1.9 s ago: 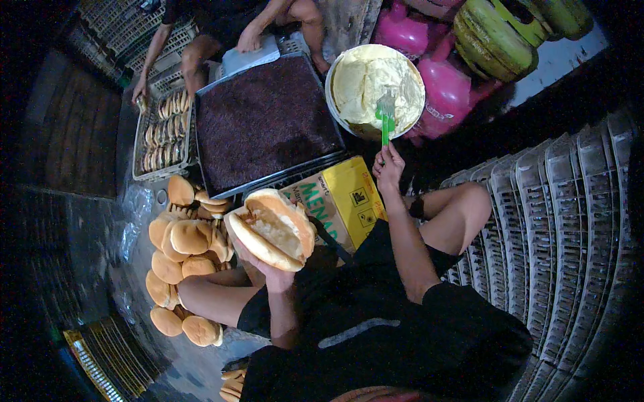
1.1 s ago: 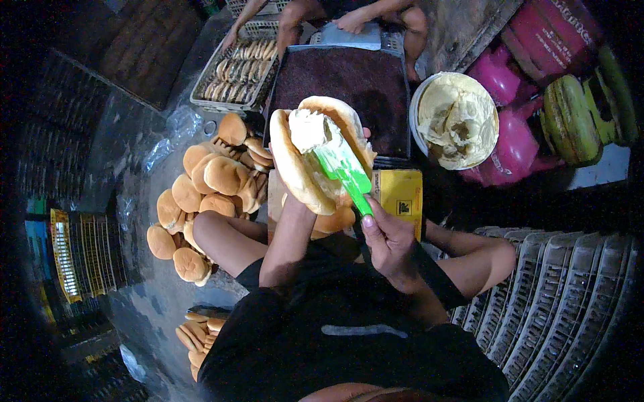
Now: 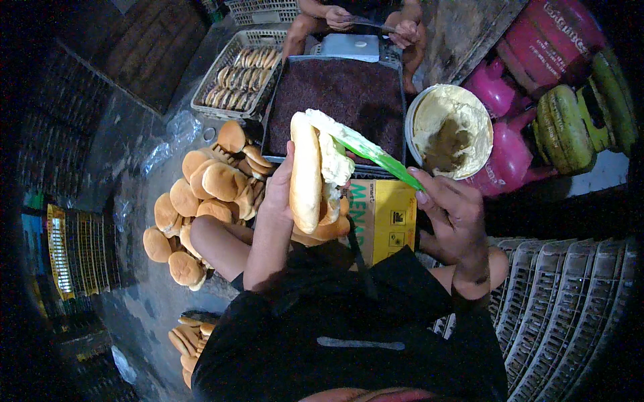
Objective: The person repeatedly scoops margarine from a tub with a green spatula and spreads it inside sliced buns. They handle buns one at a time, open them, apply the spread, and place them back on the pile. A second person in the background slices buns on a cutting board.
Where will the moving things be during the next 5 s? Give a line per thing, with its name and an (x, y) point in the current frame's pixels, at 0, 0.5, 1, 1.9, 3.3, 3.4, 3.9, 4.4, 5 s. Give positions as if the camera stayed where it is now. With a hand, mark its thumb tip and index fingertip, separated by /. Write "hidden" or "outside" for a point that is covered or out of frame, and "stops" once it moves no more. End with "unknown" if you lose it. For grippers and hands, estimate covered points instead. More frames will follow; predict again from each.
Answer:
green plastic spatula: (370, 152) (358, 188) (348, 204) (446, 177) (457, 180) (459, 179) (451, 171) (463, 171) (463, 179)
golden bread bun: (316, 173) (303, 153) (294, 153) (301, 118) (359, 93) stops
golden bread bun: (327, 223) (327, 223) (327, 223) (327, 223) (327, 223) (327, 223) (332, 204) (325, 189) (393, 195)
left hand: (281, 142)/(328, 137) (265, 127)/(305, 110) (247, 132)/(296, 108) (303, 128)/(294, 114) (335, 92)/(320, 68) (344, 146)/(333, 114) (334, 228)/(341, 192) (288, 201)/(273, 174) (355, 226)/(333, 190)
right hand: (420, 194)/(413, 169) (400, 236)/(395, 213) (375, 249)/(378, 221) (451, 210)/(453, 195) (456, 214)/(457, 206) (455, 209)/(457, 200) (449, 194)/(453, 181) (456, 190)/(463, 181) (405, 233)/(392, 195)

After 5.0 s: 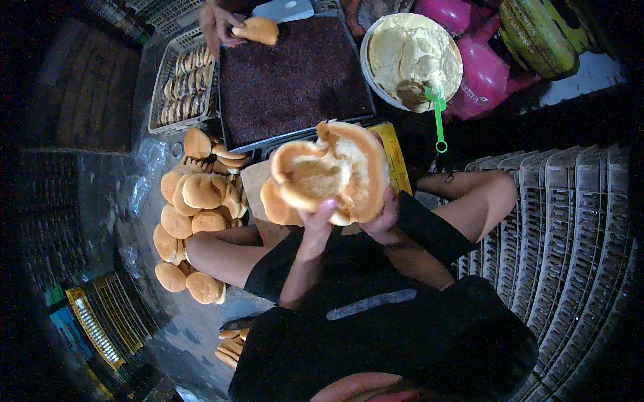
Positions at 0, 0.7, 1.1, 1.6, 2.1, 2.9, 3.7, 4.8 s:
green plastic spatula: (438, 109) (438, 109) (438, 109) (432, 98) (416, 90) (277, 176) (267, 134) (285, 188)
golden bread bun: (330, 173) (347, 185) (318, 197) (324, 201) (290, 177) (222, 160) (229, 184) (215, 162)
left hand: (333, 197)/(302, 163) (309, 194)/(305, 153) (309, 214)/(315, 173) (281, 209)/(301, 168) (247, 179)/(264, 151) (208, 133)/(249, 97) (198, 136)/(259, 108) (227, 143)/(242, 106)
right hand: (391, 187)/(365, 148) (357, 228)/(367, 154) (423, 127)/(457, 114) (428, 116)/(421, 117) (417, 122)/(409, 117) (318, 202)/(312, 189) (384, 147)/(370, 124) (366, 203)/(353, 180)

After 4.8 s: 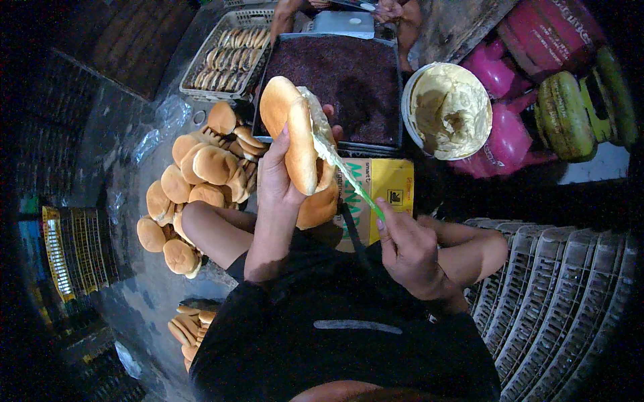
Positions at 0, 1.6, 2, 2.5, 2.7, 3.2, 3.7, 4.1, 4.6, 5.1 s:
green plastic spatula: (350, 179) (441, 165) (456, 142) (446, 138) (446, 138) (446, 138) (446, 138) (446, 138) (445, 139) (455, 154)
golden bread bun: (297, 134) (338, 94) (347, 60) stops
golden bread bun: (317, 208) (317, 208) (317, 208) (314, 190) (327, 200) (355, 165) (366, 175) (360, 180) (353, 208) (331, 192)
left hand: (281, 125)/(303, 97) (326, 97)/(323, 81) (327, 160)/(332, 131) (314, 210)/(311, 164) (308, 185)/(327, 170) (331, 180)/(319, 149) (331, 170)/(333, 136) (315, 185)/(334, 163) (331, 217)/(349, 214) (304, 182)/(331, 164)
right hand: (383, 222)/(380, 197) (443, 201)/(444, 187) (452, 166)/(453, 159) (416, 161)/(442, 139) (345, 194)/(352, 142) (395, 176)/(400, 148) (364, 189)/(375, 136) (366, 182)/(366, 142) (436, 151)/(455, 148) (446, 178)/(452, 168)

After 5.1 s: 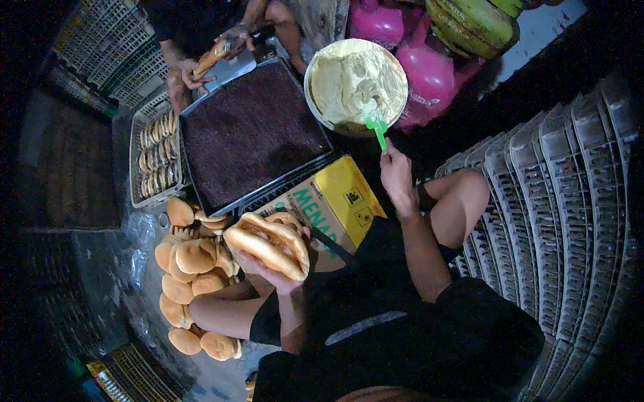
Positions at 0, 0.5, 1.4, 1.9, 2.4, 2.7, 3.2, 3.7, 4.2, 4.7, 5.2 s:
green plastic spatula: (378, 127) (369, 119) (242, 219) (251, 248) (225, 185) (254, 204) (251, 200) (332, 133) (374, 117) (380, 121) (376, 115)
golden bread bun: (269, 246) (271, 249) (179, 238) (132, 270) (168, 257) (169, 241) (154, 240) (175, 191) (233, 166) (257, 157) (235, 123)
left hand: (252, 245)/(262, 218) (243, 250)/(256, 222) (183, 202)/(209, 167) (143, 225)/(151, 184) (161, 214)/(203, 176) (158, 201)/(191, 169) (161, 209)/(196, 162) (198, 188)/(186, 169) (246, 166)/(239, 156) (252, 167)/(247, 155) (233, 147)/(219, 136)
right hand: (384, 153)/(386, 140) (372, 137)/(373, 125) (294, 244)/(276, 223) (325, 259)/(303, 245) (321, 195)/(281, 172) (347, 211)/(307, 195) (344, 219)/(310, 206) (381, 166)/(364, 142) (404, 144)/(398, 124) (411, 149)/(404, 133) (401, 135)/(399, 123)

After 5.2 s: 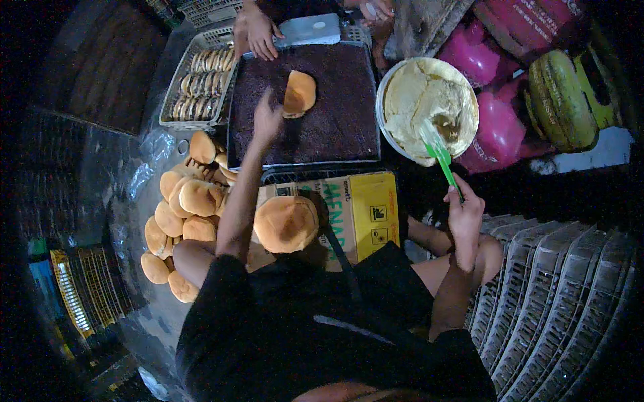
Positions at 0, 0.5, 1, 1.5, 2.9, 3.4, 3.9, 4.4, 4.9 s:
green plastic spatula: (441, 154) (438, 153) (425, 176) (425, 176) (465, 170) (452, 160) (285, 216) (241, 254) (310, 276)
golden bread bun: (286, 223) (278, 222) (291, 245) (283, 266) (294, 240) (281, 245) (240, 211) (206, 235) (187, 229)
left hand: (284, 112)/(275, 95) (314, 222)/(297, 188) (279, 271)/(243, 199) (256, 259)/(268, 202) (254, 223)/(280, 206) (253, 234)/(268, 199) (203, 200)/(216, 163) (177, 196)/(227, 159) (163, 205)/(182, 167)
right hand: (454, 184)/(457, 170) (445, 167)/(462, 158) (373, 230)/(346, 199) (302, 261)/(299, 230) (459, 189)/(463, 180) (446, 175)/(449, 165) (334, 241)/(334, 214) (297, 270)/(284, 251) (365, 290)/(357, 275)

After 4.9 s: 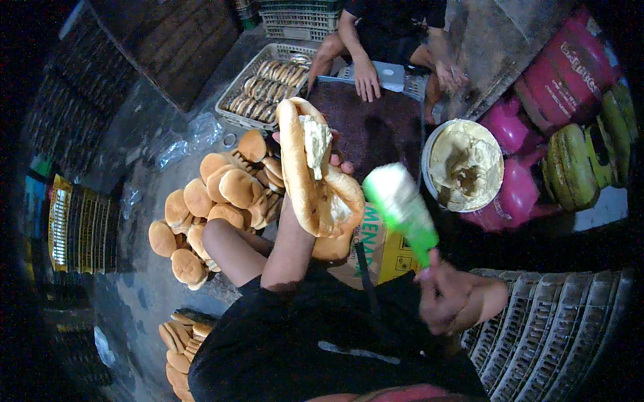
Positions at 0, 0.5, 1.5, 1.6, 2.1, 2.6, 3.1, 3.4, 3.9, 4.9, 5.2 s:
green plastic spatula: (413, 223) (397, 183) (392, 214) (392, 213) (383, 206) (379, 223) (409, 195) (477, 192) (496, 196) (484, 200) (471, 196)
golden bread bun: (316, 169) (332, 177) (327, 157) (329, 161) (322, 162) (308, 155) (320, 166) (321, 139) (340, 155) (365, 118) (365, 118)
left hand: (277, 151)/(318, 127) (316, 150)/(340, 144) (289, 173)/(337, 153) (301, 183)/(339, 157) (305, 183)/(340, 151) (303, 160)/(329, 148) (301, 164)/(335, 154) (318, 144)/(322, 135) (348, 159)/(349, 148) (350, 141)/(342, 115) (341, 246)/(336, 213)
right hand: (418, 272)/(421, 252) (436, 231)/(431, 211) (435, 264)/(426, 248) (434, 262)/(429, 245) (405, 267)/(402, 243) (414, 275)/(408, 252) (422, 251)/(426, 225) (474, 232)/(480, 215) (488, 237)/(493, 225) (480, 234)/(483, 222) (463, 212)/(470, 203)

